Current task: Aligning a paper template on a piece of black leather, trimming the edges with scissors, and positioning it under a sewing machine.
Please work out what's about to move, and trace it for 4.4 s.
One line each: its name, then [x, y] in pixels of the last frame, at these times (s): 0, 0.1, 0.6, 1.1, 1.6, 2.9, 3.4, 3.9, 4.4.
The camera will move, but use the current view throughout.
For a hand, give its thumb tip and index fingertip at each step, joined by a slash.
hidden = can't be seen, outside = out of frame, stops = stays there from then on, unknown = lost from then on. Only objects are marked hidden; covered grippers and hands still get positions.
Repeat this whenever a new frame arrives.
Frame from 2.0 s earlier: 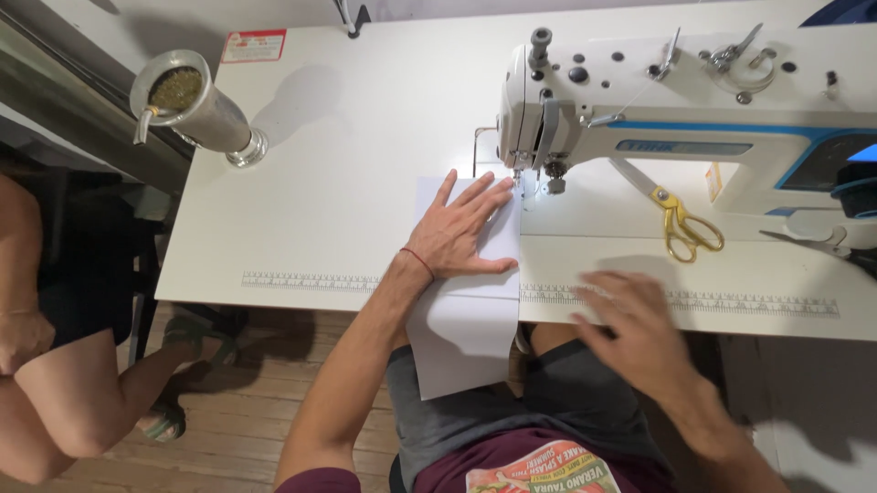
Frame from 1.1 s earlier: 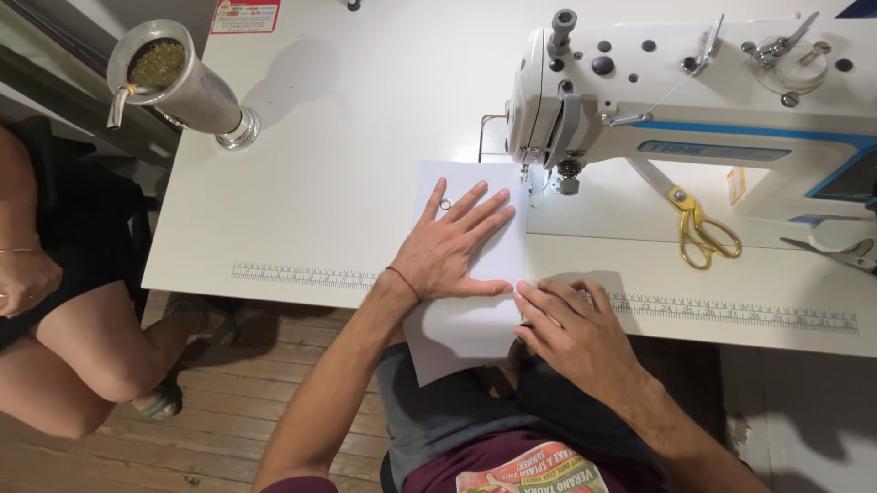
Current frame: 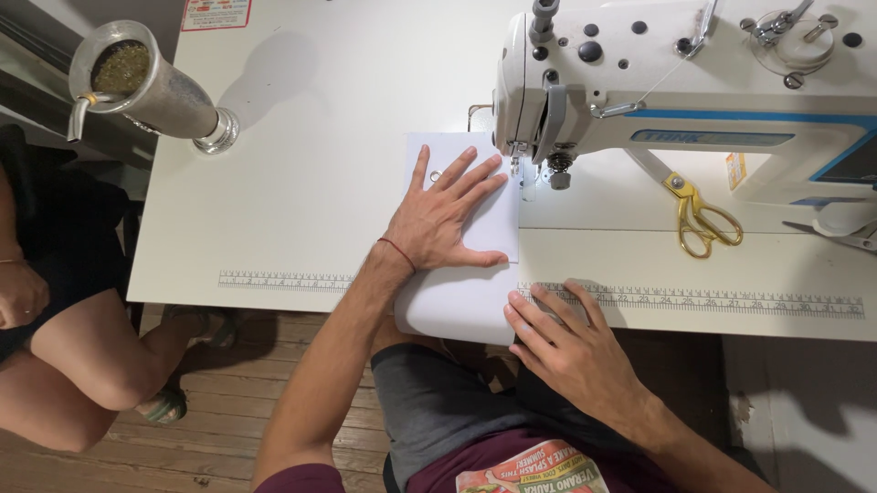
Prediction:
white panel with two eyelets: [459, 249] [459, 247] [459, 237] [459, 229] [460, 221] [460, 205] [460, 198] stops
left hand: [505, 264]/[504, 175] [505, 261]/[504, 172] [506, 246]/[506, 157] [506, 237]/[504, 155] [506, 223]/[496, 152] [505, 189]/[489, 145] [506, 176]/[516, 115] [505, 170]/[517, 108] [505, 170]/[513, 119]
right hand: [513, 339]/[509, 312] [512, 340]/[508, 311] [511, 336]/[510, 311] [511, 337]/[509, 311] [511, 335]/[509, 308] [736, 246]/[804, 209] [745, 247]/[825, 210] [749, 245]/[821, 212] [765, 245]/[789, 222]

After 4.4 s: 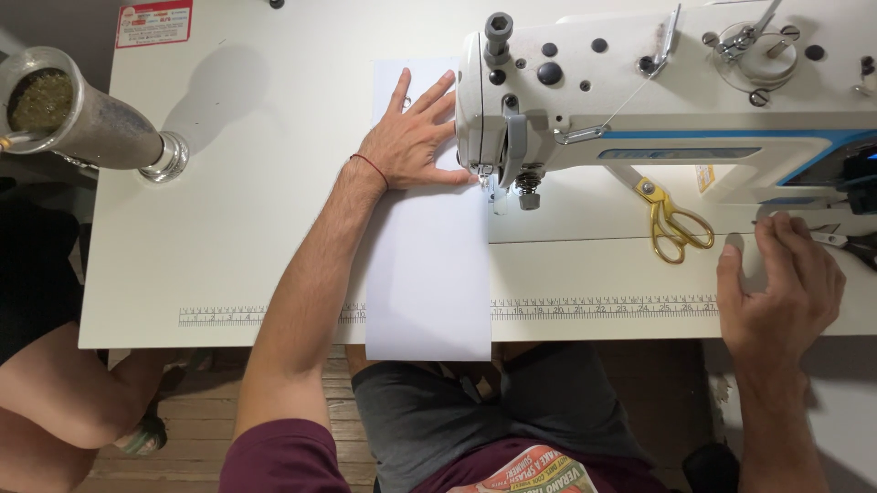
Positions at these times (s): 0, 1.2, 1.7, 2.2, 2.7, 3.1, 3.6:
white panel with two eyelets: [429, 205] [421, 201] [375, 221] [350, 232] [355, 241] [333, 280] [334, 296]
gold-handled scissors: [655, 197] [644, 216] [547, 353] [451, 270] [446, 247] [446, 266] [450, 253]
left hand: [476, 183]/[481, 127] [417, 150]/[388, 113] [337, 179]/[323, 177] [313, 196]/[302, 199] [325, 202]/[308, 203] [320, 276]/[304, 244] [321, 298]/[314, 266]
right hand: [738, 244]/[760, 222] [677, 263]/[688, 219] [579, 404]/[550, 397] [463, 263]/[453, 311] [458, 253]/[450, 281] [470, 261]/[455, 310] [461, 262]/[456, 289]

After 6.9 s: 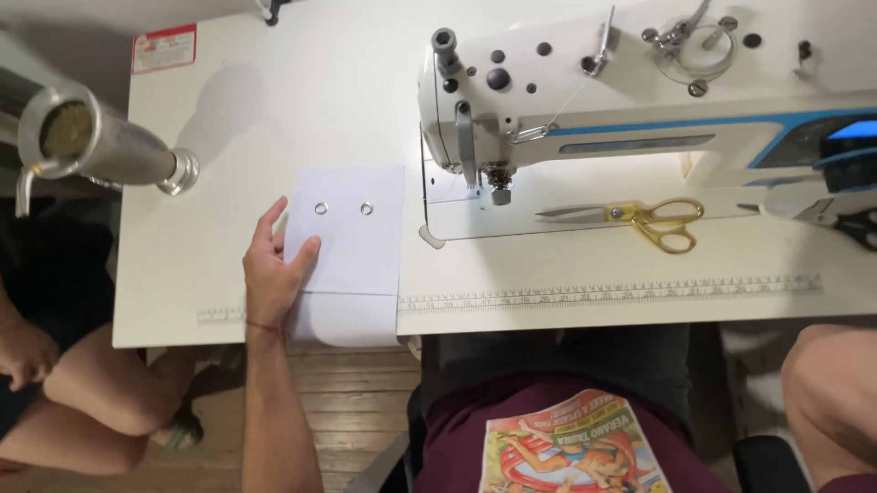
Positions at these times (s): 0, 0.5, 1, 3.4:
left hand: [312, 238]/[280, 196] [305, 240]/[275, 197] [306, 243]/[274, 199] outside

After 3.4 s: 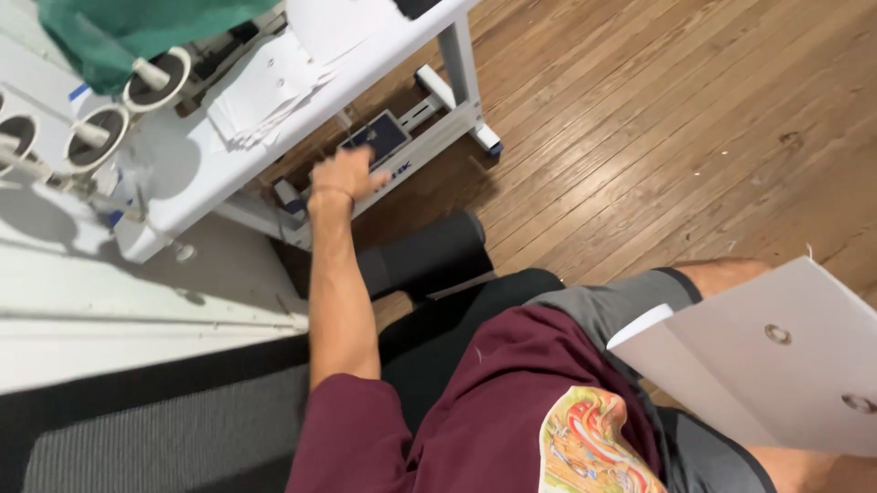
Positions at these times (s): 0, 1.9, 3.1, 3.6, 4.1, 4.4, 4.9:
white panel with two eyelets: hidden [835, 281] outside outside outside outside outside
left hand: [395, 179]/[375, 168] outside outside outside outside outside outside

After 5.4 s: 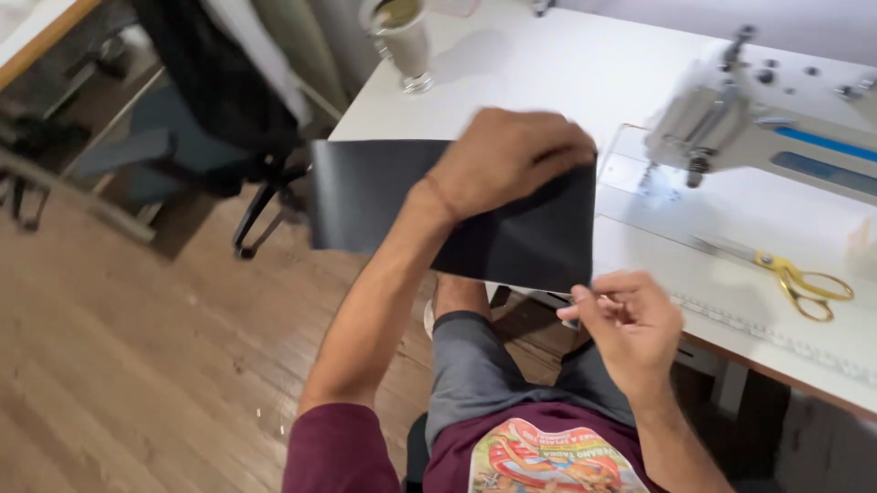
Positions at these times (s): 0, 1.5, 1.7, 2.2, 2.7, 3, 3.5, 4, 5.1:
white panel with two eyelets: [528, 290] [434, 121] [436, 118] [436, 118] [436, 118] [435, 118] [426, 125] stops
black leather strip: [455, 212] [522, 174] stops
left hand: [585, 160]/[585, 155] [637, 178]/[625, 180] [639, 177]/[625, 177] [631, 176]/[622, 175] [629, 177]/[620, 177] [637, 173]/[625, 174] [629, 233]/[637, 183] stops
right hand: [580, 291]/[596, 290] [614, 256]/[613, 248] [616, 252]/[615, 244] [621, 250]/[617, 245] [623, 248]/[618, 244] [619, 252]/[616, 245] [638, 281]/[646, 262] [837, 291]/outside [844, 291]/outside

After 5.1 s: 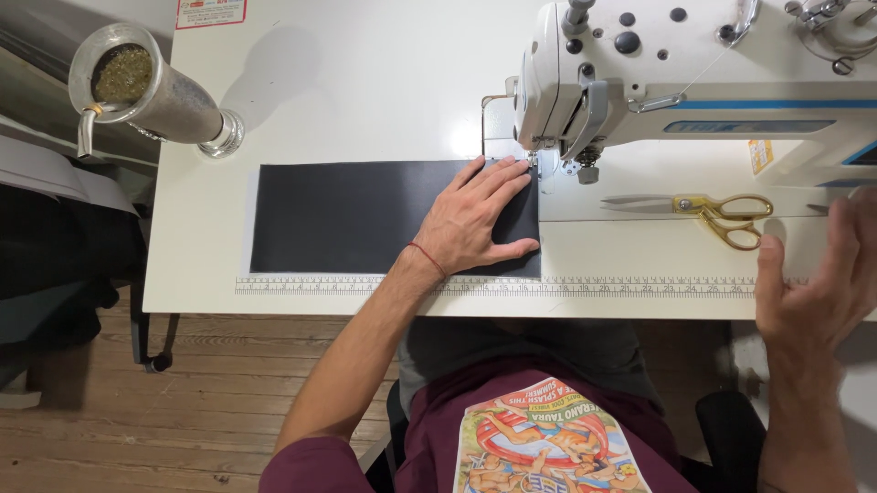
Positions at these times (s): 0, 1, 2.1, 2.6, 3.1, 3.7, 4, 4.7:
white panel with two eyelets: [248, 220] [253, 216] [266, 193] [266, 184] [266, 171] [268, 156] [265, 150] [266, 134]
black leather strip: [396, 219] [399, 216] [406, 193] [404, 185] [402, 173] [402, 158] [400, 151] [397, 135]
left hand: [537, 245]/[527, 178] [540, 248]/[530, 177] [539, 244]/[542, 183] [536, 235]/[523, 184] [535, 220]/[523, 171] [525, 203]/[528, 169] [523, 195]/[528, 163] [521, 183]/[525, 176]
right hand: [772, 234]/[836, 203] [543, 292]/[536, 275] [533, 279]/[550, 254] [527, 284]/[546, 243] [521, 284]/[541, 232] [517, 274]/[536, 216] [514, 275]/[535, 204] [512, 263]/[532, 189]

